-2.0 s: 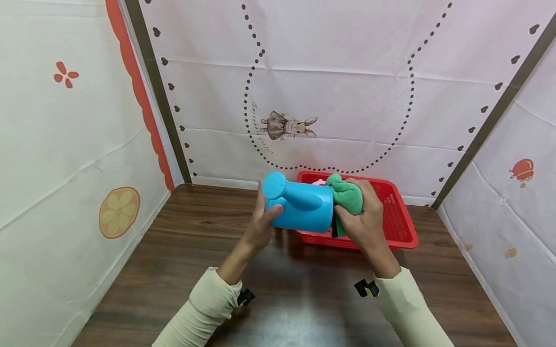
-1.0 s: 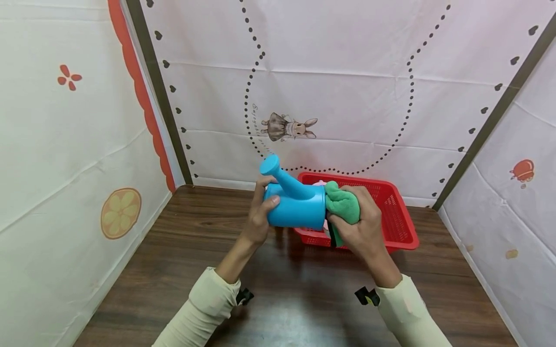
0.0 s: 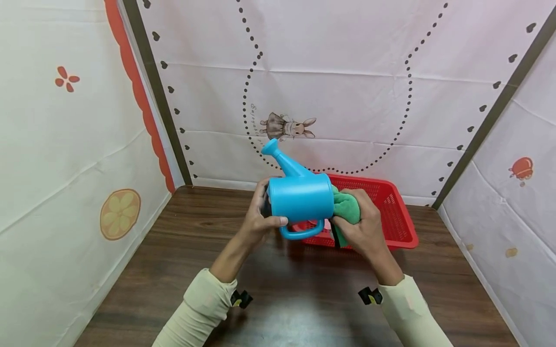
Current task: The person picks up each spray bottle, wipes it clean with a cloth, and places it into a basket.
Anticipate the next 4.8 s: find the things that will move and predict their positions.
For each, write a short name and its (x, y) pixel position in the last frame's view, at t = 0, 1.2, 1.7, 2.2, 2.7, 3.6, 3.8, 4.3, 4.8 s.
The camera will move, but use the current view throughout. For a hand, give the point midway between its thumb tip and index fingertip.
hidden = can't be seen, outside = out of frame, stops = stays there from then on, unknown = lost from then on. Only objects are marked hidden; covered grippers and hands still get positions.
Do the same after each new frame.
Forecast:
blue watering can: (301, 198) (300, 202) (297, 204) (302, 213) (300, 199) (309, 213) (307, 207) stops
green cloth: (346, 208) (347, 204) (347, 210) (353, 196) (347, 210) (354, 201) (351, 208) (355, 209) (341, 188)
left hand: (274, 194) (272, 197) (270, 194) (274, 202) (269, 189) (278, 213) (279, 208) (274, 204) (284, 208)
right hand: (323, 204) (325, 200) (326, 206) (334, 190) (327, 204) (335, 196) (330, 203) (336, 205) (324, 184)

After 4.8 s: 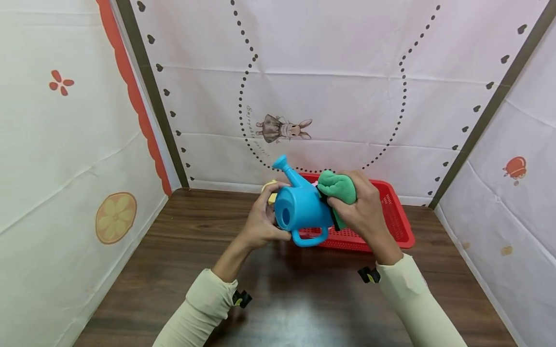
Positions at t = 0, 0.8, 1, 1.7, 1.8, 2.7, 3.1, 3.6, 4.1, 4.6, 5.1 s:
blue watering can: (302, 207) (297, 217) (299, 212) (304, 210) (302, 213) (303, 209) (301, 210) (294, 218) (302, 210) (298, 216) (296, 215)
green cloth: (337, 189) (303, 188) (313, 184) (328, 183) (320, 185) (331, 181) (324, 183) (299, 188) (327, 181) (311, 190) (312, 192)
right hand: (319, 185) (286, 186) (295, 183) (310, 181) (301, 183) (313, 179) (306, 180) (284, 188) (310, 180) (294, 188) (295, 189)

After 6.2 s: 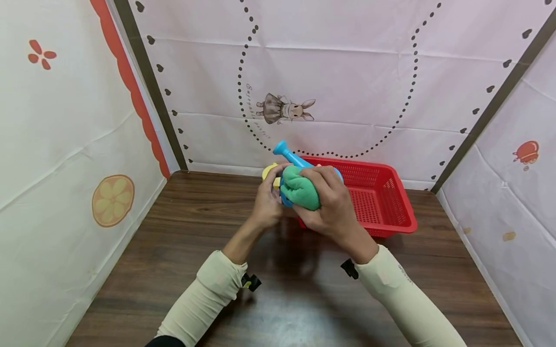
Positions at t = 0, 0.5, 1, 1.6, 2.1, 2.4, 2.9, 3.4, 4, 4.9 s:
blue watering can: (301, 165) (290, 179) (288, 175) (288, 171) (292, 173) (289, 177) (282, 177) (291, 176) (293, 173) (297, 178)
green cloth: (300, 188) (317, 183) (314, 184) (309, 191) (336, 176) (314, 190) (302, 195) (340, 177) (343, 191) (343, 189)
left hand: (282, 183) (275, 180) (270, 177) (265, 174) (265, 175) (270, 179) (270, 176) (263, 170) (266, 167) (269, 172)
right hand: (285, 189) (302, 183) (296, 185) (292, 192) (318, 176) (297, 189) (286, 194) (322, 174) (323, 186) (324, 185)

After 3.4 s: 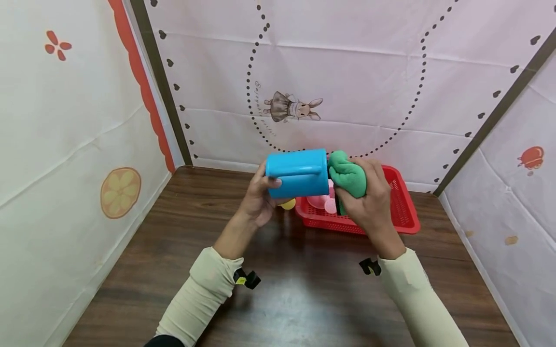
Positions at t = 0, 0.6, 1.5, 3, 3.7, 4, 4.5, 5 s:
blue watering can: (298, 173) (306, 170) (310, 173) (315, 200) (308, 188) (309, 191) (309, 194) (314, 194)
green cloth: (347, 176) (349, 190) (349, 188) (355, 172) (339, 170) (338, 166) (352, 160) (335, 171)
left hand: (271, 167) (273, 164) (276, 169) (305, 216) (304, 208) (306, 211) stops
right hand: (330, 173) (330, 185) (331, 183) (335, 167) (323, 167) (320, 165) (334, 158) (318, 170)

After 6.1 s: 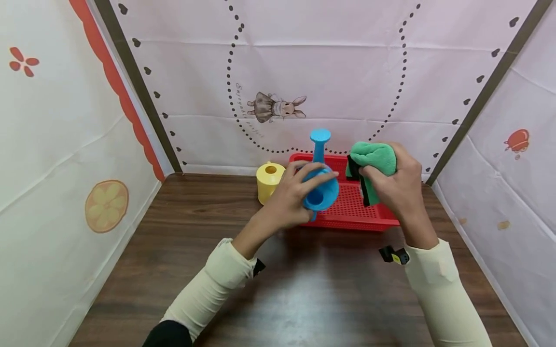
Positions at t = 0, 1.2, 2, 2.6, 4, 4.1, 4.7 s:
blue watering can: (319, 187) (338, 202) (343, 210) stops
green cloth: (372, 161) (352, 146) (350, 156) (352, 157) (336, 174) (338, 173) (311, 176)
yellow watering can: (269, 182) (269, 182) (269, 182) (269, 182) (266, 190) (263, 185) (276, 171)
left hand: (316, 194) (334, 195) (336, 197) (257, 170) (257, 186) (255, 180) (272, 170)
right hand: (355, 155) (335, 139) (332, 151) (336, 152) (319, 170) (319, 169) (293, 176)

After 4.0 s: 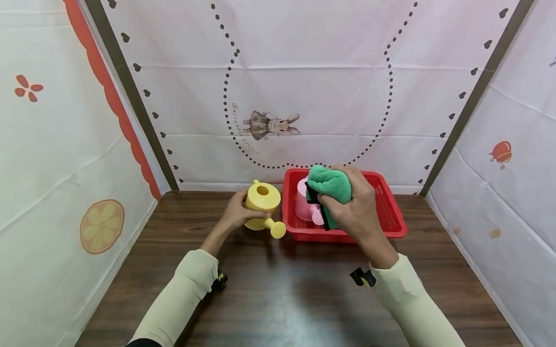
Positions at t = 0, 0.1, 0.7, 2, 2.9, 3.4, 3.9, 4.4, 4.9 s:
green cloth: (329, 186) (331, 185) (305, 188) (308, 173) (296, 197) (314, 168) (314, 184) (287, 202) (299, 172)
yellow watering can: (262, 203) (259, 198) (270, 184) (283, 199) (279, 187) (285, 196) (276, 186) (274, 184) (278, 203)
left hand: (254, 199) (252, 194) (267, 184) (281, 199) (279, 190) (284, 197) (273, 188) (271, 188) (280, 202)
right hand: (313, 182) (313, 182) (287, 188) (291, 173) (280, 198) (296, 170) (296, 186) (270, 204) (281, 173)

